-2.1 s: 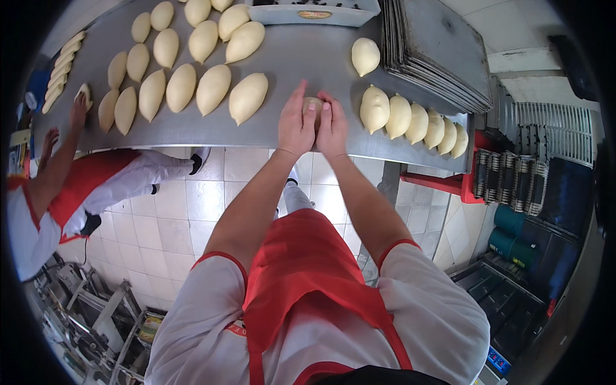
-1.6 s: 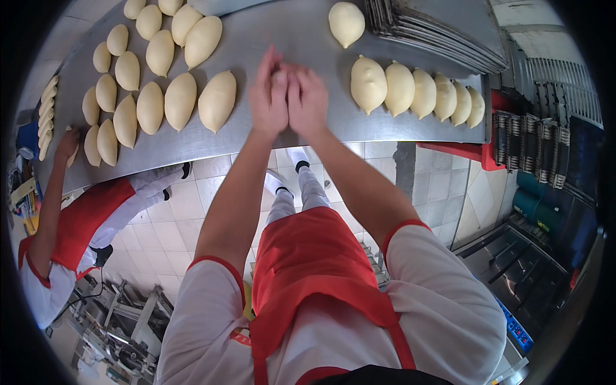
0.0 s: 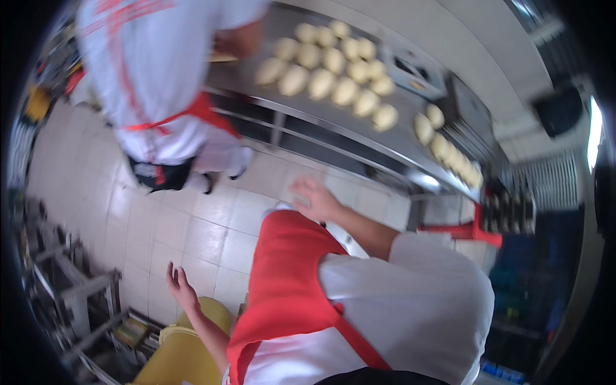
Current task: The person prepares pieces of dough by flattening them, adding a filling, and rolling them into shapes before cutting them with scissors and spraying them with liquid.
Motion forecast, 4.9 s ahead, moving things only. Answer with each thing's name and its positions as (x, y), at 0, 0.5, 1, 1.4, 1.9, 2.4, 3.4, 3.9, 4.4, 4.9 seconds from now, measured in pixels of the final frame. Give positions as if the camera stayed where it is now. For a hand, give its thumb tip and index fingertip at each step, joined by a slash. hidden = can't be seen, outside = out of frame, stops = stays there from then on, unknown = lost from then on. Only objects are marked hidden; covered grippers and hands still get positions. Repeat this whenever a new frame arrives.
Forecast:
left hand: (180, 267)/(172, 261) (135, 278)/(134, 280) (115, 282)/(120, 287) (41, 189)/(43, 191) (51, 198)/(52, 201) (34, 136)/(36, 139) unknown
right hand: (300, 204)/(296, 189) (90, 246)/(85, 242) (92, 182)/(95, 175) (112, 142)/(115, 142) (60, 109)/(63, 106) (61, 107)/(64, 107) (62, 65)/(64, 65) (57, 68)/(58, 70) (49, 90)/(50, 92) (39, 100)/(41, 100)

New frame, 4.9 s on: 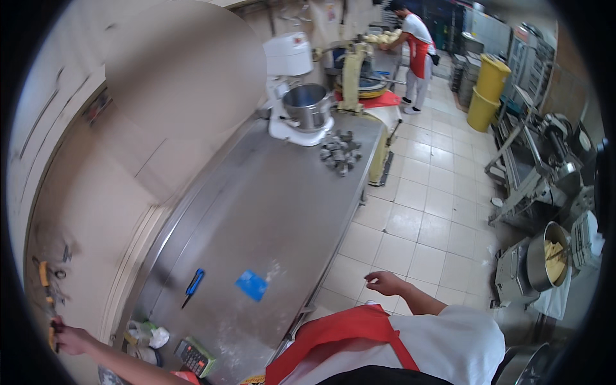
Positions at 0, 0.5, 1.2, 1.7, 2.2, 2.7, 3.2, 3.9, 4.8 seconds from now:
yellow and black scissors: (49, 303) (441, 148) (482, 112) (456, 78) (459, 58) (436, 48) (421, 38) (393, 32) (392, 32)
right hand: (367, 286)/(366, 279) (430, 176)/(414, 176) (479, 126)/(480, 123) (460, 94)/(458, 94) (463, 68)/(458, 69) (439, 56)/(437, 56) (424, 44)/(423, 44) (393, 32)/(392, 33) (391, 33)/(391, 34)

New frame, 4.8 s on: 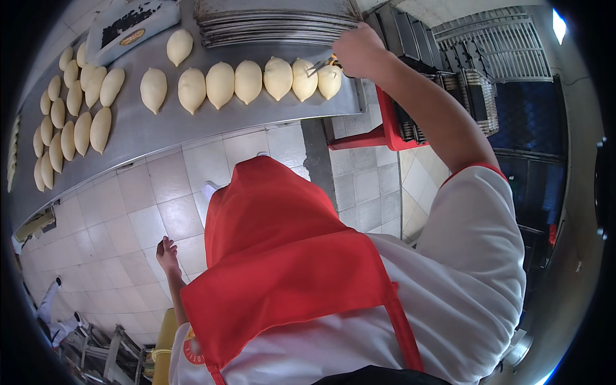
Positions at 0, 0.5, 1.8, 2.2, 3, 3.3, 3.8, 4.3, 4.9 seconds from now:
yellow and black scissors: (328, 62) (303, 57) (226, 62) (191, 69) (171, 27) (148, 64) (105, 66) (85, 100) (69, 122)
left hand: (164, 236)/(168, 237) (167, 238)/(171, 239) (155, 242)/(161, 242) (153, 247)/(159, 247) (144, 250)/(151, 251) (125, 233)/(132, 234) (86, 232)/(93, 233) (105, 236)/(112, 238) (55, 225)/(58, 222)
right hand: (349, 59)/(350, 60) (329, 53)/(328, 52) (241, 47)/(243, 46) (205, 52)/(209, 51) (185, 12)/(186, 7) (164, 48)/(165, 44) (111, 56)/(117, 48) (86, 91)/(91, 82) (71, 114)/(73, 108)

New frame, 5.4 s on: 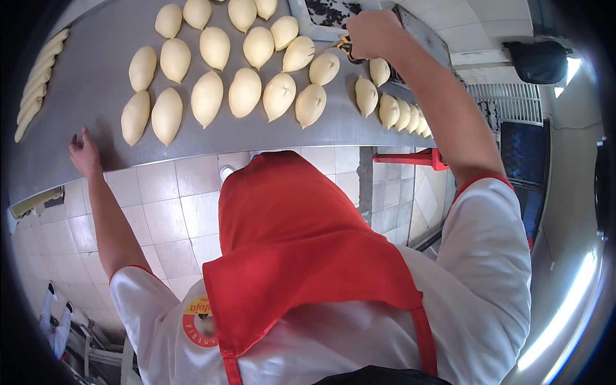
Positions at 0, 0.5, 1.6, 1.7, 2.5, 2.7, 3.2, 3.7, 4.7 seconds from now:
yellow and black scissors: (341, 43) (329, 16) outside outside outside outside (285, 19) (278, 66) (233, 35)
left hand: (85, 128)/(75, 136) (94, 125)/(78, 136) (92, 134)/(79, 143) (92, 133)/(79, 142) (94, 131)/(79, 141) (94, 134)/(79, 144) (93, 128)/(79, 137) (95, 124)/(79, 134) (88, 114)/(79, 116)
right hand: (368, 50)/(366, 45) (356, 16)/(355, 14) outside outside outside outside (311, 10)/(312, 8) (313, 64)/(313, 58) (268, 30)/(267, 28)

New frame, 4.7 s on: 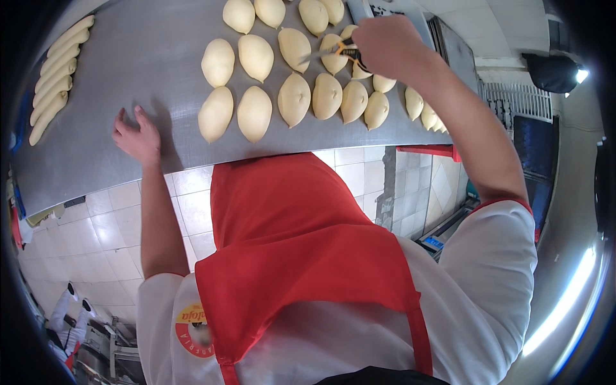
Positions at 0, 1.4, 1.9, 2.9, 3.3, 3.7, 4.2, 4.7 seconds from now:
yellow and black scissors: (337, 49) outside (274, 20) (270, 92) (236, 99) (238, 34) (288, 48) (322, 188)
left hand: (139, 108)/(124, 111) (142, 101)/(124, 107) (143, 98)/(125, 103) (146, 94)/(128, 95) (146, 92)/(129, 94) (146, 94)/(129, 95) (142, 99)/(126, 102) (193, 115)/(184, 97)
right hand: (373, 54)/(370, 50) outside (300, 6)/(302, 5) (302, 87)/(306, 80) (267, 89)/(267, 85) (265, 22)/(272, 13) (315, 67)/(323, 60) (326, 197)/(328, 186)

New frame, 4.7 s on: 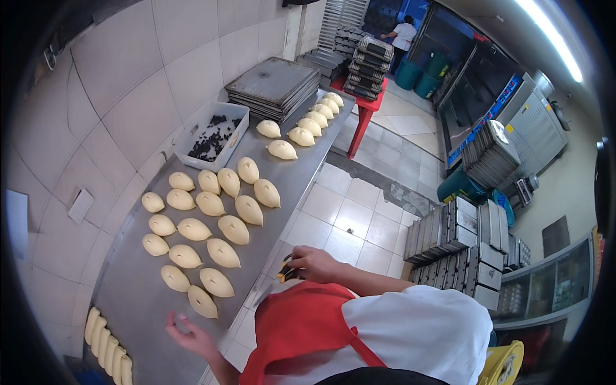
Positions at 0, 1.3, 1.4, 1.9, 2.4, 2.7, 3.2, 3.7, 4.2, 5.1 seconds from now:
yellow and black scissors: (286, 274) outside outside hidden hidden hidden hidden hidden hidden hidden
left hand: (183, 317)/(173, 313) outside outside unknown
right hand: (295, 275)/(287, 269) outside outside unknown

